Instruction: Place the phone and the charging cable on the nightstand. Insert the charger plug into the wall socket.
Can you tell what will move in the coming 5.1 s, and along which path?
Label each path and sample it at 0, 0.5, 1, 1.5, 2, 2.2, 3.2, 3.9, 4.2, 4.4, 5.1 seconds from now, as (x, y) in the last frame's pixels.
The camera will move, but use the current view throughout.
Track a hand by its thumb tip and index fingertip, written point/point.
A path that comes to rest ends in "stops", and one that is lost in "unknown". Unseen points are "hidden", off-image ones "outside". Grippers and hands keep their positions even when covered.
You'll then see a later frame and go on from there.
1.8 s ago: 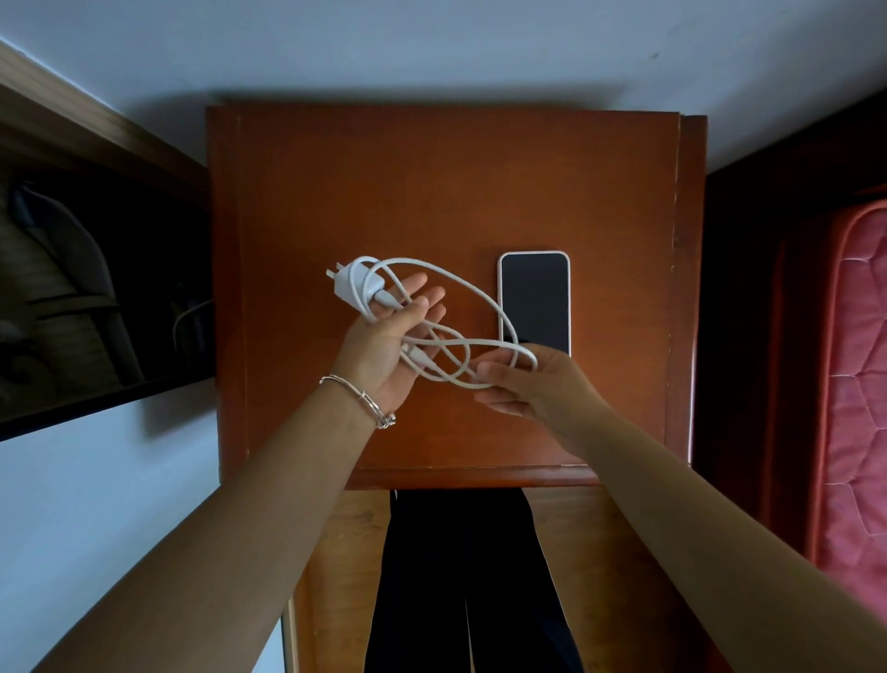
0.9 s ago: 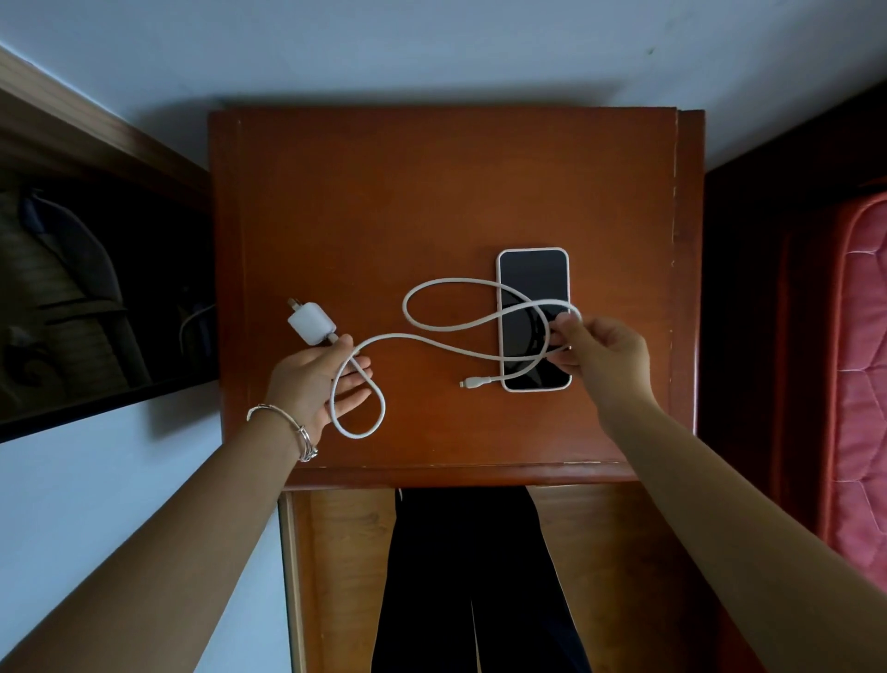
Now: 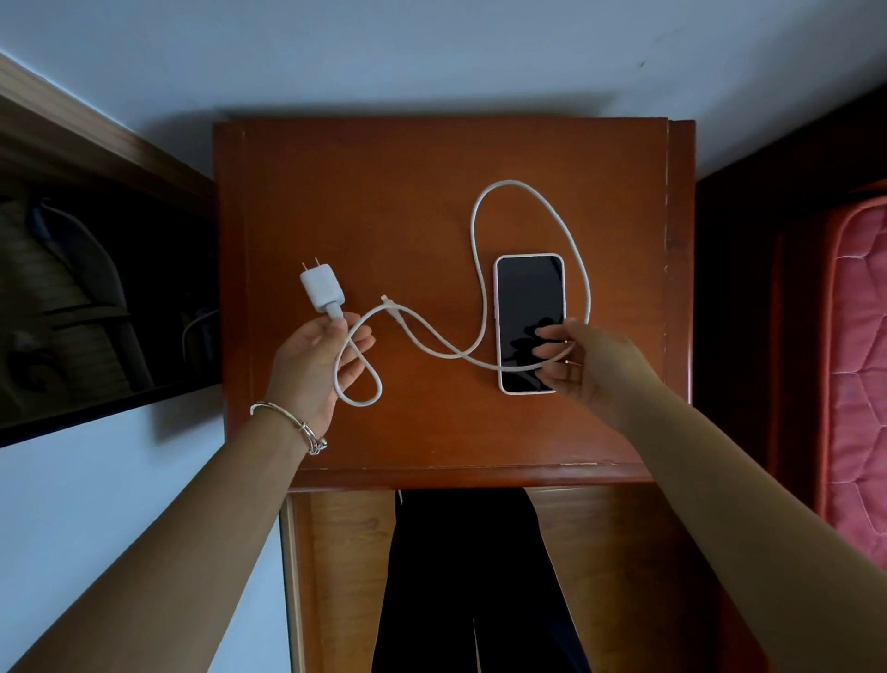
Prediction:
white charger with cable: (464, 355) (452, 328) (470, 322) (449, 310) (302, 70) hidden hidden hidden hidden outside outside
left hand: (345, 319)/(361, 317) (377, 303)/(392, 295) (448, 328)/(464, 321) (412, 337)/(419, 336) (222, 240)/(229, 219) unknown
right hand: (563, 323)/(537, 336) (570, 255)/(559, 239) (465, 278)/(462, 267) (498, 219)/(493, 223) unknown

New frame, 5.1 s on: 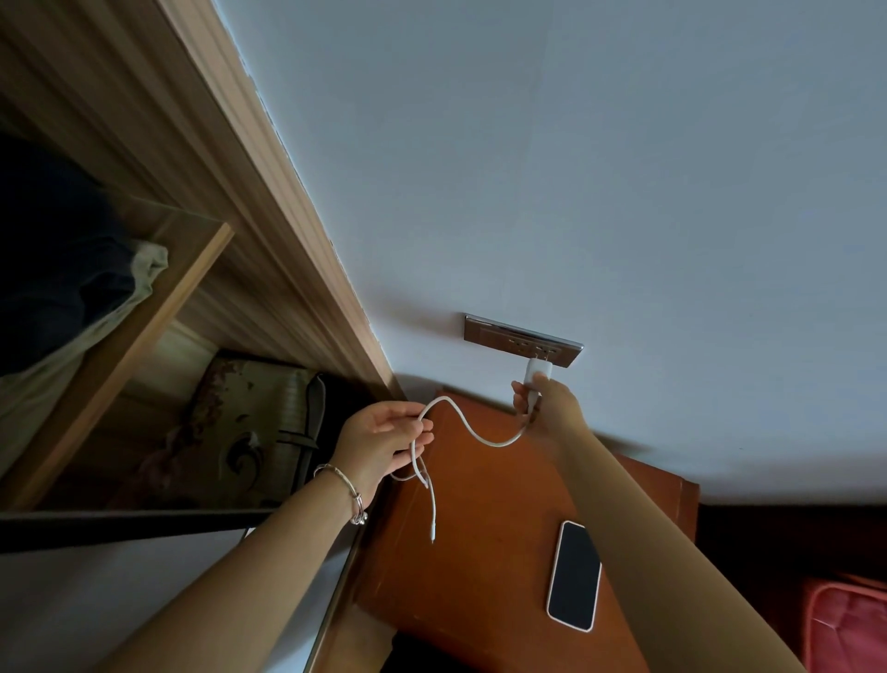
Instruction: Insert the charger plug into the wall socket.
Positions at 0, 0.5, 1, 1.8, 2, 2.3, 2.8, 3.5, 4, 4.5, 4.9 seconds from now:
white charger with cable: (443, 398) (446, 390) (445, 380) (451, 372) (448, 370) (450, 367) (447, 360) (449, 368) (450, 374) (445, 390) (446, 389)
left hand: (419, 430)/(425, 414) (423, 420)/(427, 402) (424, 407)/(429, 391) (426, 400)/(433, 382) (422, 396)/(428, 379) (423, 393)/(429, 375) (421, 388)/(427, 370) (423, 398)/(429, 380) (425, 407)/(430, 390) (419, 422)/(423, 406) (425, 422)/(428, 405)
right hand: (532, 380)/(523, 382) (537, 378)/(526, 379) (529, 372)/(522, 370) (530, 373)/(522, 374) (538, 372)/(527, 377) (538, 374)/(527, 379) (539, 372)/(525, 380) (540, 360)/(531, 372) (542, 356)/(530, 370) (534, 370)/(525, 381) (532, 370)/(526, 382)

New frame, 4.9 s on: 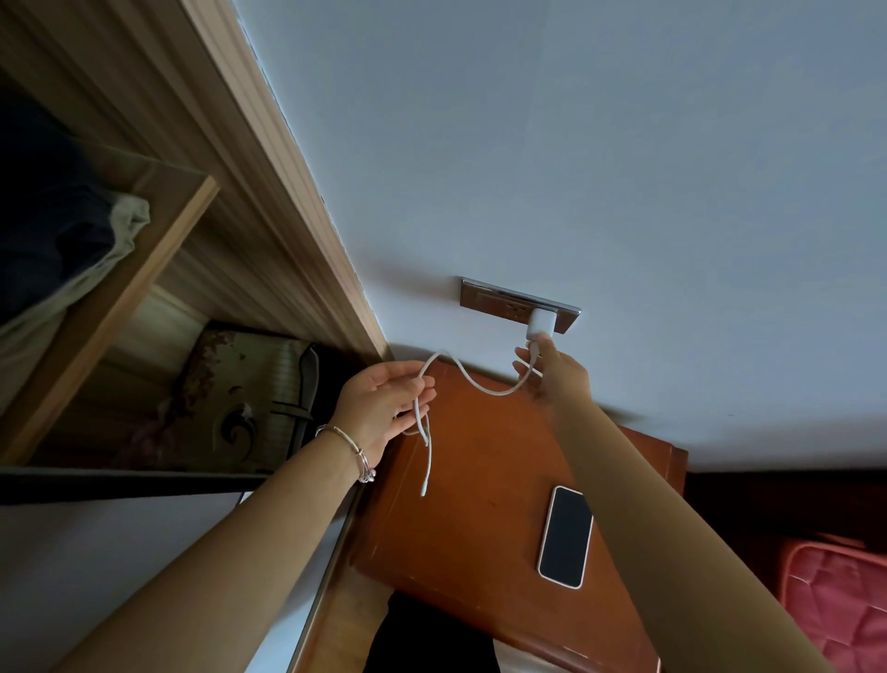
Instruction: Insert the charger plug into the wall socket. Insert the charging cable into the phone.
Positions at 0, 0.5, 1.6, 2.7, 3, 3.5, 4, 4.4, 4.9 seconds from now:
white charger with cable: (442, 354) (440, 388) (478, 587) (515, 598) (483, 611) (520, 587) (509, 596) (478, 609) (478, 617)
left hand: (421, 385)/(424, 368) (434, 413)/(439, 394) (451, 537)/(448, 505) (558, 615)/(561, 616) (488, 609)/(487, 608) (555, 626)/(565, 625) (541, 626)/(547, 645) (494, 625)/(500, 637) (470, 621)/(486, 625)
right hand: (529, 335)/(523, 347) (552, 450)/(538, 441) (687, 615)/(675, 613) (698, 541)/(680, 541) (738, 511)/(720, 516) (691, 535)/(694, 521) (734, 509)/(723, 511) (758, 508)/(745, 511) (766, 538)/(757, 531)

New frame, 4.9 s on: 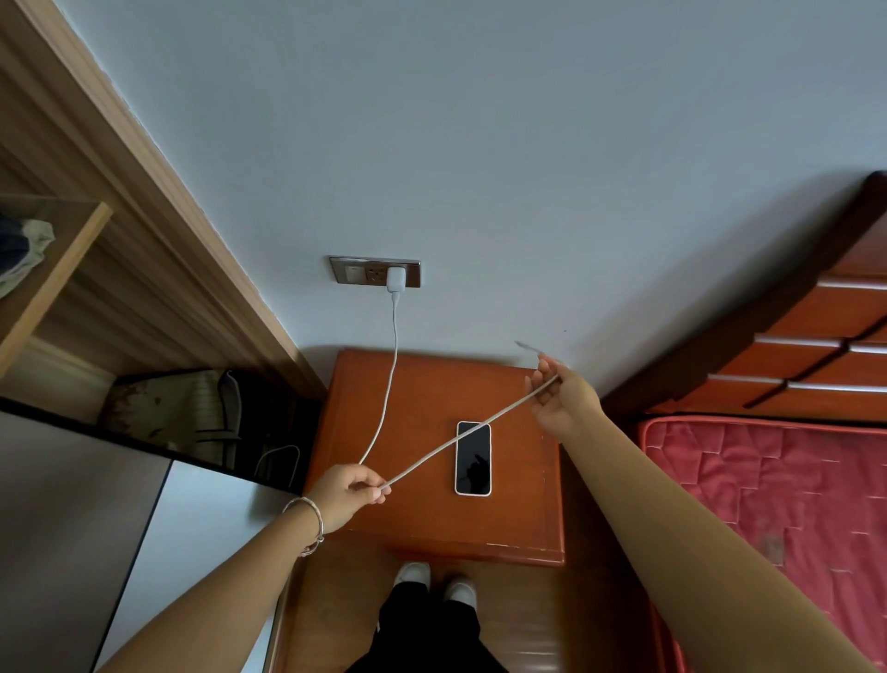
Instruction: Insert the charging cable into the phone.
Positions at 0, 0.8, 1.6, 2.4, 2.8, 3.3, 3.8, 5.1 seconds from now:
white charger with cable: (374, 475) (391, 462) (375, 438) (382, 460) (383, 456) (403, 404) (413, 407) (397, 468)
smartphone in white case: (473, 458) (473, 458) (473, 458) (473, 458) (470, 455) (474, 419) (475, 319) (470, 315)
left hand: (375, 491)/(387, 489) (402, 489)/(413, 491) (412, 461)/(422, 451) (443, 458)/(448, 450) (455, 453)/(458, 449) (453, 425)/(459, 409) (446, 324)/(449, 308) (441, 325)/(441, 304)
right hand: (545, 363)/(536, 357) (548, 350)/(537, 344) (512, 443)/(499, 446) (505, 463)/(493, 466) (503, 464)/(489, 467) (520, 433)/(504, 432) (544, 344)/(523, 364) (489, 396)/(460, 417)

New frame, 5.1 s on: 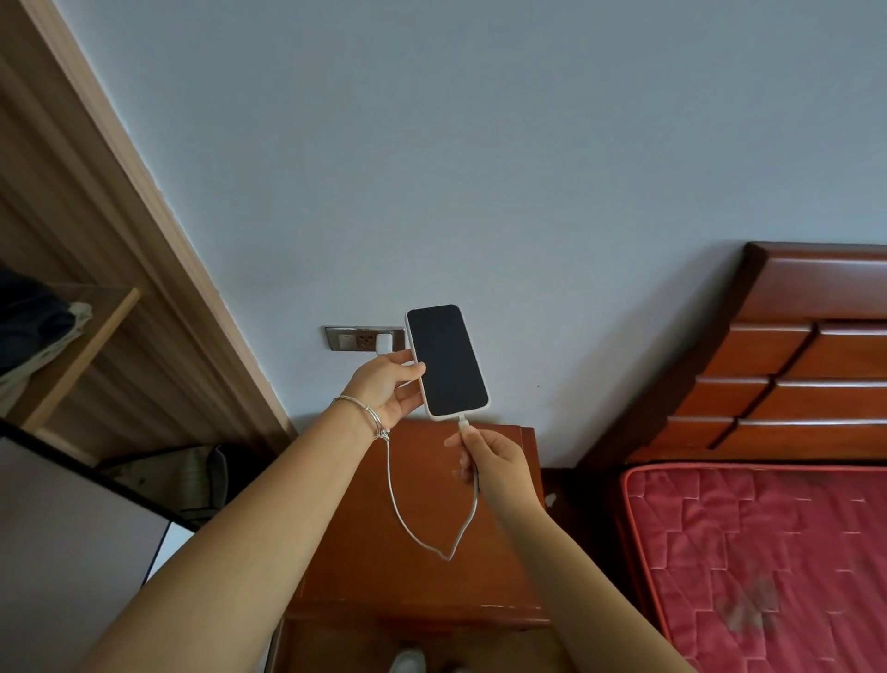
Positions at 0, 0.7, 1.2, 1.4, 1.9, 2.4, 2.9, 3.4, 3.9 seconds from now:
white charger with cable: (391, 493) (393, 494) (395, 507) (396, 510) (398, 511) (401, 511) (409, 512) (427, 531) (437, 552)
smartphone in white case: (448, 361) (449, 375) (447, 392) (448, 398) (451, 398) (451, 399) (453, 407) (454, 476) (461, 519)
left hand: (424, 370)/(424, 354) (426, 386)/(426, 370) (423, 401)/(430, 383) (423, 407)/(431, 387) (426, 407)/(433, 386) (426, 404)/(432, 388) (431, 414)/(437, 399) (434, 482)/(433, 471) (444, 521)/(443, 515)
right hand: (466, 425)/(443, 445) (462, 436)/(442, 456) (488, 412)/(472, 410) (481, 410)/(475, 407) (484, 409)/(482, 407) (485, 404)/(485, 404) (484, 412)/(482, 413) (477, 483)/(477, 483) (483, 530)/(481, 527)

